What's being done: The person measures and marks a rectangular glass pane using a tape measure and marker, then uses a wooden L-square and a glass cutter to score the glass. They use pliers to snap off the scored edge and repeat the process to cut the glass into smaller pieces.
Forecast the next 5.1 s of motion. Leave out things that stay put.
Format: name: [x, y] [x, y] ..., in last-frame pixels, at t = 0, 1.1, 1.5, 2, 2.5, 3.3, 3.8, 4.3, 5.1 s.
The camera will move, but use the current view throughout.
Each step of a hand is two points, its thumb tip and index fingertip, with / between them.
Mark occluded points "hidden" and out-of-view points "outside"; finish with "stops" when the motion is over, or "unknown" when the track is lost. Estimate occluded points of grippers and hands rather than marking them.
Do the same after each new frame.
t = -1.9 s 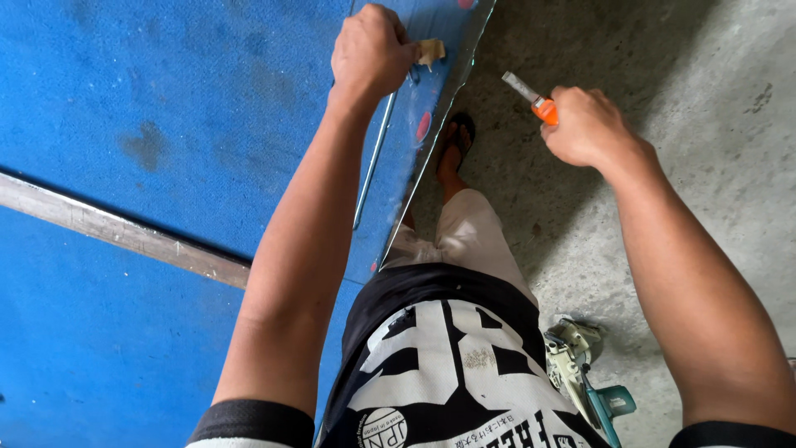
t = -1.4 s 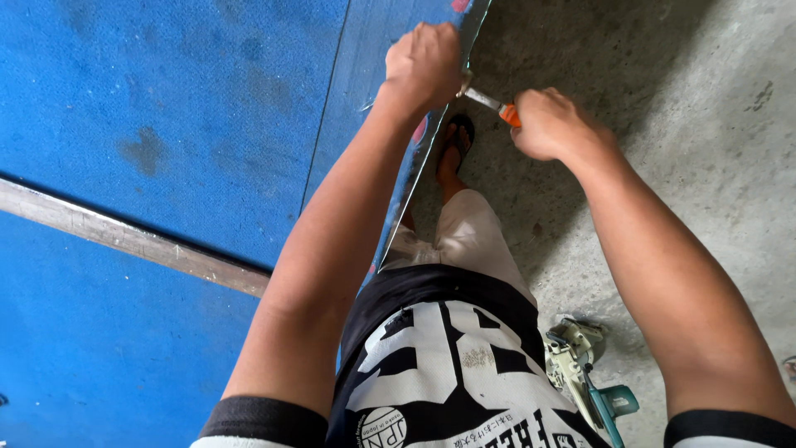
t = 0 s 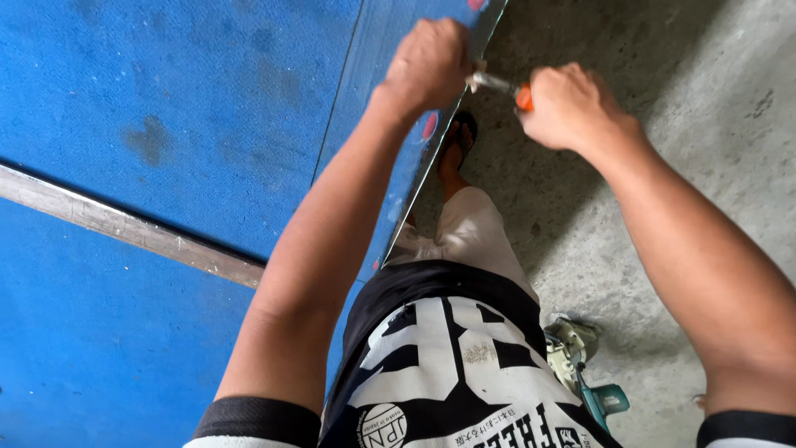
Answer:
orange-handled pliers: [520, 95] [517, 90] [514, 87] [514, 91] [538, 60] [539, 45] [443, 139] [171, 140] [171, 140]
small crumpled tan wad: [476, 75] [478, 69] [479, 70] [477, 74] [486, 40] [448, 27] [235, 49] [183, 64] [183, 64]
rectangular glass pane: [373, 81] [378, 82] [373, 88] [369, 97] [415, 130] [401, 124] [401, 124] [401, 124] [395, 133]
left hand: [471, 60]/[459, 61] [451, 47]/[461, 36] [454, 45]/[473, 18] [458, 49]/[474, 25] [482, 33]/[470, 25] [446, 31]/[431, 31] [236, 52]/[235, 71] [324, 283]/[320, 268] [344, 288]/[331, 276]
right hand: [532, 112]/[542, 119] [519, 106]/[533, 97] [505, 94]/[530, 92] [504, 97]/[530, 93] [538, 76]/[557, 62] [540, 71]/[555, 58] [414, 171]/[430, 165] [198, 189]/[173, 137] [418, 180]/[429, 170]

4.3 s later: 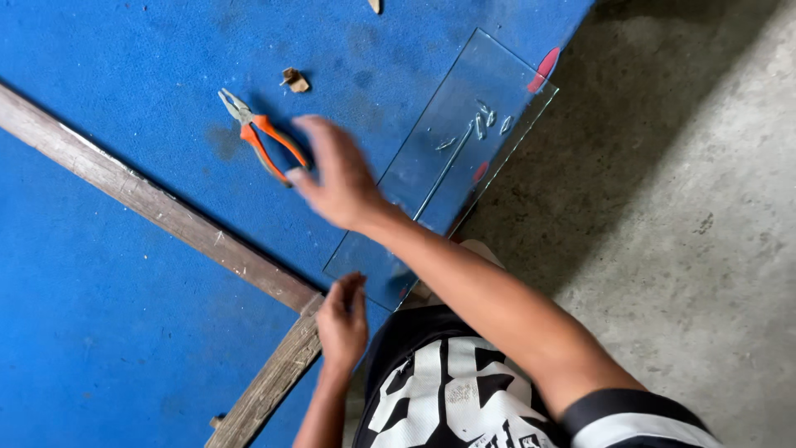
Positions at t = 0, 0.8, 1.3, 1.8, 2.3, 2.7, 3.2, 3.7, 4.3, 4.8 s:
rectangular glass pane: [445, 168] [434, 175] [454, 177] [549, 144] [580, 98] [583, 109] outside [278, 42] outside hidden
left hand: [362, 290]/[361, 274] [363, 308]/[347, 298] [373, 293]/[351, 286] [466, 250]/[456, 237] [604, 123]/[583, 117] [604, 135]/[587, 130] [291, 190]/[290, 176] [202, 435]/[222, 314] outside unknown
right hand: [290, 171]/[295, 119] [458, 213]/[469, 206] [478, 213]/[479, 192] [568, 178]/[569, 155] [626, 113]/[619, 105] [632, 129]/[624, 128] outside [286, 95]/[256, 67] [188, 327]/[169, 305] [327, 235]/[325, 213]

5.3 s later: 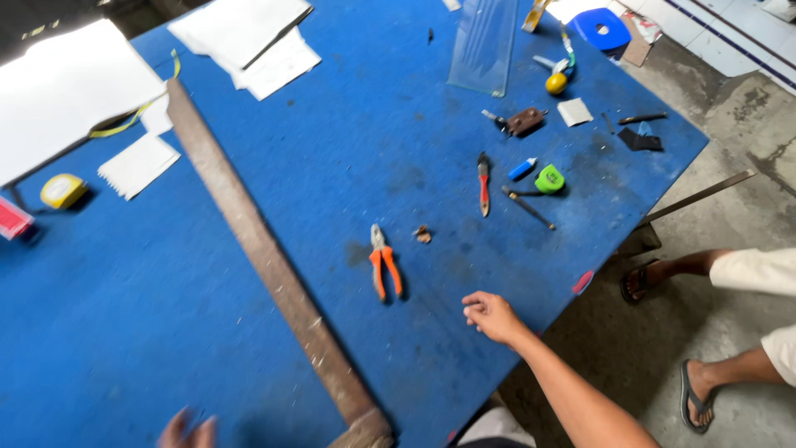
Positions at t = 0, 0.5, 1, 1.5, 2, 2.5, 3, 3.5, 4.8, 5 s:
orange-handled pliers: [383, 261] [383, 261] [383, 261] [383, 261] [383, 261] [383, 261] [373, 259] [251, 369] [249, 392] [249, 392]
rectangular glass pane with corner sticker: [485, 44] [490, 20] [494, 16] outside [496, 27] [510, 195] [508, 262] [441, 310] [414, 345] [414, 345]
wooden L-square: [274, 271] [274, 271] [274, 271] [274, 271] [246, 247] [221, 284] [206, 353] stops
left hand: [212, 416]/[185, 411] [440, 113]/[433, 110] [450, 84]/[433, 85] [443, 55]/[426, 57] [363, 350]/[319, 368] [294, 397]/[248, 400] [391, 272]/[356, 264] [271, 378]/[244, 381] [379, 353]/[355, 313] [426, 375]/[401, 349]
right hand: [467, 311]/[463, 305] [495, 98]/[502, 97] [489, 90]/[502, 95] [497, 64]/[505, 57] [548, 42]/[531, 40] [598, 231]/[590, 228] [627, 307]/[603, 315] [561, 294]/[552, 293] [467, 225]/[450, 213] [512, 191]/[525, 159]

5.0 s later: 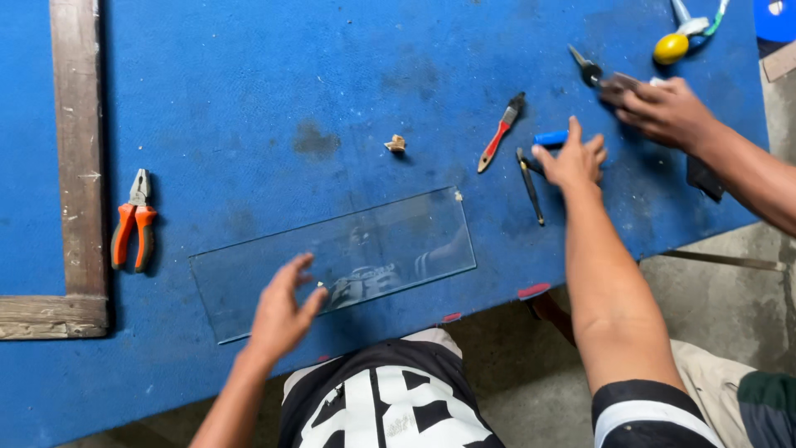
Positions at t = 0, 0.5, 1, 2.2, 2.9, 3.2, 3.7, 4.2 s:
green tape measure: [569, 167] [562, 178] [304, 373] [246, 393] [244, 398] [242, 399] [239, 401] [236, 403]
blue marker with white tip: [551, 138] [555, 158] [287, 354] [175, 241] [180, 350] stops
left hand: [323, 295]/[310, 257] [361, 307]/[366, 289] [275, 329]/[327, 320] [241, 382]/[262, 391] stops
right hand: [536, 149]/[575, 119] [559, 165]/[568, 150] [300, 351]/[281, 338] [172, 245]/[178, 243] [197, 349]/[194, 357] [201, 347]/[197, 354] stops

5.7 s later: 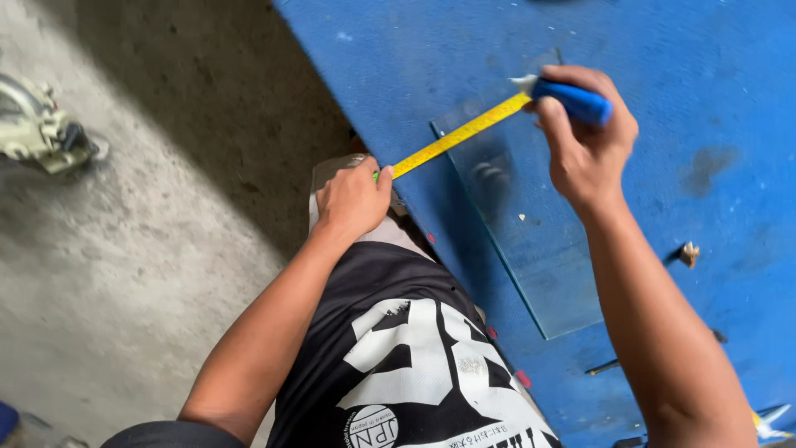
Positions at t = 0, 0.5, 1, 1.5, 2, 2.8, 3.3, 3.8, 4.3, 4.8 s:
green tape measure: [376, 178] [478, 317] [545, 403] [652, 434] outside [631, 410] [557, 343] [672, 341] [667, 351] [680, 362]
blue marker with white tip: [566, 97] [589, 302] [629, 354] [655, 402] [643, 380] stops
left hand: [386, 170]/[374, 183] [469, 284]/[458, 289] [540, 348]/[525, 332] [630, 364]/[626, 307] [390, 159]/[454, 122] [470, 266]/[459, 265] [539, 334]/[536, 319] [571, 57]/[571, 40] [645, 260]/[660, 254] [663, 305]/[657, 299]
right hand: [544, 96]/[549, 74] [596, 315]/[575, 292] [627, 356]/[647, 341] [632, 394]/[651, 395] [633, 349]/[688, 352] [620, 396]/[641, 406] [538, 332]/[542, 344] [611, 315]/[596, 313] [648, 326]/[673, 327] [637, 340]/[679, 339]

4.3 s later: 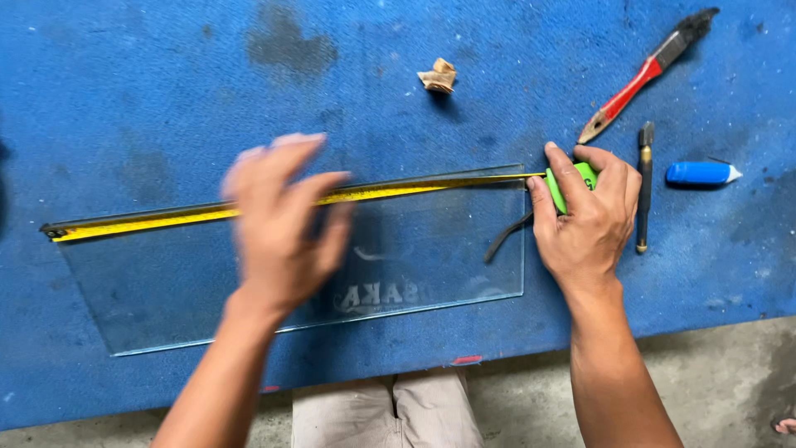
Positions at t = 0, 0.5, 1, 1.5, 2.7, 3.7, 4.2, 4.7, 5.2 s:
green tape measure: [571, 185] [578, 190] [589, 199] [552, 208] [529, 196] [559, 286] [526, 290] [621, 289] [554, 279]
blue marker with white tip: [701, 173] [701, 173] [685, 173] [582, 185] [549, 191] [538, 274] [600, 282] [662, 289] [575, 304]
left hand: [345, 202]/[341, 180] [478, 166]/[467, 170] [470, 174]/[459, 176] [470, 173]/[458, 172] [469, 170]/[458, 170] [492, 278]/[476, 275] [480, 275]/[466, 276] [478, 282]/[465, 279] [482, 275]/[470, 277]
right hand: [536, 177]/[550, 147] [528, 219]/[569, 150] [698, 192]/[699, 160] [559, 188]/[563, 168] [528, 186]/[530, 176] [528, 288]/[525, 268] unknown

